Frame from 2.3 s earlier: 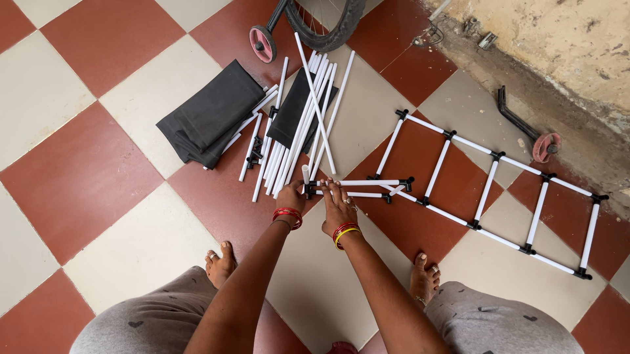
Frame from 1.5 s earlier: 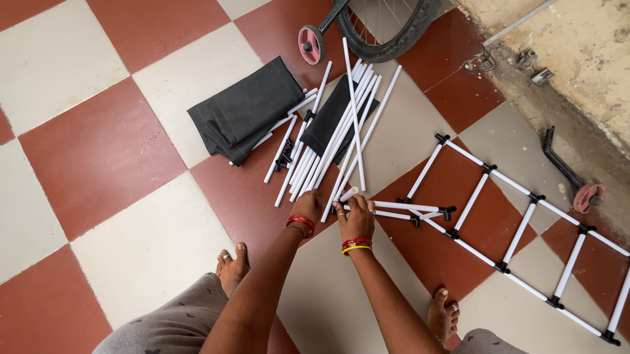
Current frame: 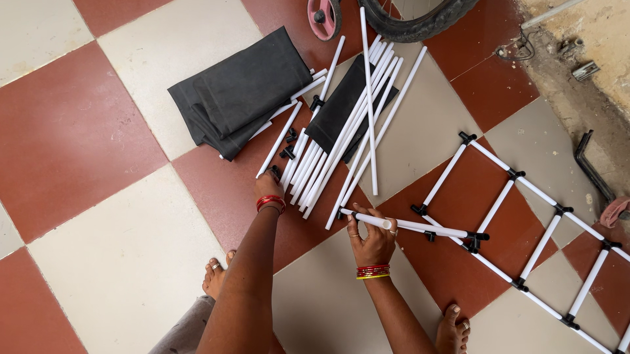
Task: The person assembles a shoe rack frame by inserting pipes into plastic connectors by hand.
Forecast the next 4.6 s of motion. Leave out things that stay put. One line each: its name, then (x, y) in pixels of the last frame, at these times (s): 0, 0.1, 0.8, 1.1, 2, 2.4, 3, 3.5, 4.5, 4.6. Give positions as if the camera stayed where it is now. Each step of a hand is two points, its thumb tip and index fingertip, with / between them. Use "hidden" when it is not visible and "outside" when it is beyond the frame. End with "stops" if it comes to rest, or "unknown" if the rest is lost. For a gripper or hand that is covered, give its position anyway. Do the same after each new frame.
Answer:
partial rack frame of white pipes and black connectors: (413, 227) (414, 228) (415, 225) (410, 226) (406, 227) (403, 225) (394, 239) (376, 233) (374, 238) (375, 240)
short white pipe: (372, 220) (373, 221) (370, 214) (363, 209) (349, 225) (355, 210) (401, 235) (453, 233) (460, 226) (459, 227)
short white pipe: (293, 157) (293, 157) (291, 165) (298, 190) hidden hidden (342, 217) (311, 206) (313, 216) (313, 218)
left hand: (278, 185)/(275, 181) (280, 183)/(278, 180) (282, 194)/(277, 192) (297, 207)/(291, 206) (317, 231)/(316, 222) (379, 234)/(381, 232) (335, 214)/(350, 212) (302, 204)/(317, 201) (306, 215)/(317, 216) (308, 215)/(318, 217)
right hand: (349, 216)/(356, 207) (349, 217)/(356, 208) (349, 214)/(359, 201) (347, 215)/(359, 201) (333, 230)/(356, 199) (339, 216)/(351, 195) (395, 228)/(392, 225) (439, 228)/(439, 229) (447, 228)/(446, 224) (446, 229)/(447, 226)

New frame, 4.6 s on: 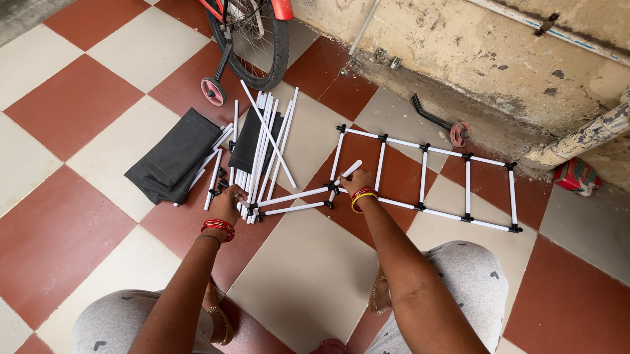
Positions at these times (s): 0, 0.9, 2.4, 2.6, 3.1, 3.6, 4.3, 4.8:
right hand: (340, 177)/(341, 177) (343, 164)/(343, 158) (336, 167)/(349, 163) (338, 163)/(347, 159) (340, 167)/(352, 164) (349, 168)/(356, 165) (340, 168)/(353, 162) (338, 160)/(352, 167)

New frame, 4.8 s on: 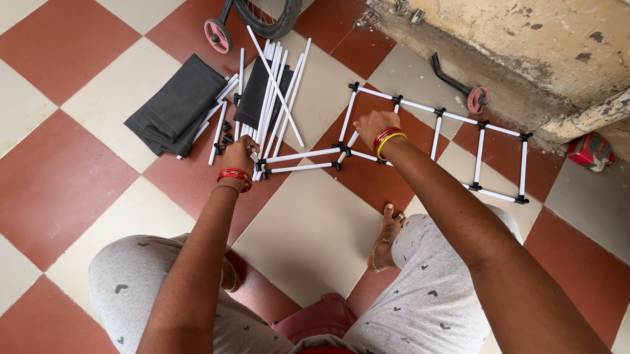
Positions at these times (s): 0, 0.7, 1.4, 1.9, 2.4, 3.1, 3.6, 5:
partial rack frame of white pipes and black connectors: (299, 162) (302, 161) (303, 163) (302, 160) (306, 155) (308, 154) (309, 154) (316, 151)
short white pipe: (353, 138) (355, 135) (355, 135) (359, 120) stops
short white pipe: (254, 156) (255, 156) (254, 155) (255, 149) (255, 140) (251, 134) (246, 157) (257, 137)
left hand: (249, 153)/(256, 151) (250, 152)/(256, 150) (249, 147)/(256, 149) (253, 142)/(258, 143) (261, 138)/(265, 136) (259, 136)/(262, 136) (261, 160)/(251, 150) (231, 156)/(220, 140)
right hand: (356, 121)/(369, 131) (356, 125)/(366, 126) (353, 125)/(362, 129) (325, 160)/(333, 166) (278, 173)/(277, 151) (283, 189)/(272, 152) (279, 194)/(269, 150) (283, 174)/(278, 154)

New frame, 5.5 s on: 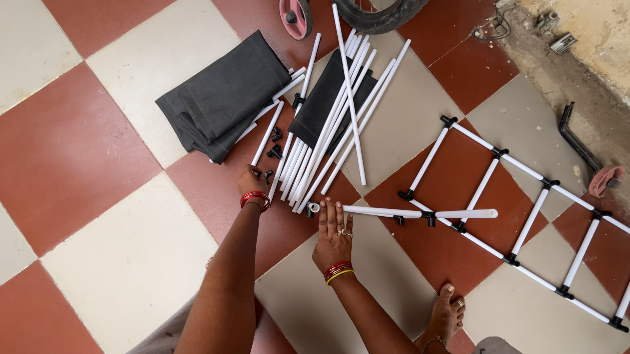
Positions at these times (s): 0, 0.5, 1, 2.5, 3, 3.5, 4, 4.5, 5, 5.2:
partial rack frame of white pipes and black connectors: (372, 212) (365, 215) (363, 221) (362, 219) (361, 227) (355, 239) stops
short white pipe: (466, 213) (466, 213) (466, 213) (466, 213) (466, 213) (432, 221) (432, 219) (428, 216) stops
black plastic connector: (260, 174) (261, 168) (285, 178) (307, 200) (302, 194) (298, 190) (297, 190) (295, 194) (286, 194) (286, 194)
left hand: (263, 176)/(259, 172) (259, 165)/(260, 167) (279, 175)/(279, 179) (314, 205)/(295, 199) (308, 198)/(291, 195) (303, 191)/(289, 191) (302, 195)/(285, 186) (297, 195)/(288, 188) (287, 201)/(299, 199) (281, 206)/(302, 188)
right hand: (328, 237)/(326, 202) (321, 252)/(320, 202) (322, 257)/(316, 203) (323, 253)/(317, 202) (336, 221)/(334, 206) (435, 197)/(442, 191) (442, 198)/(442, 200) (433, 199)/(440, 201) stops

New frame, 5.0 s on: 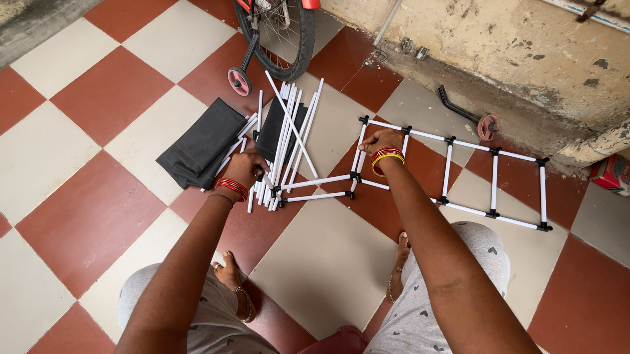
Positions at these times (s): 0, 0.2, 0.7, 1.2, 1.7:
left hand: (258, 171)/(266, 167) (253, 173)/(265, 155) (264, 168)/(254, 164) (255, 167)/(261, 162) (263, 163)/(255, 158)

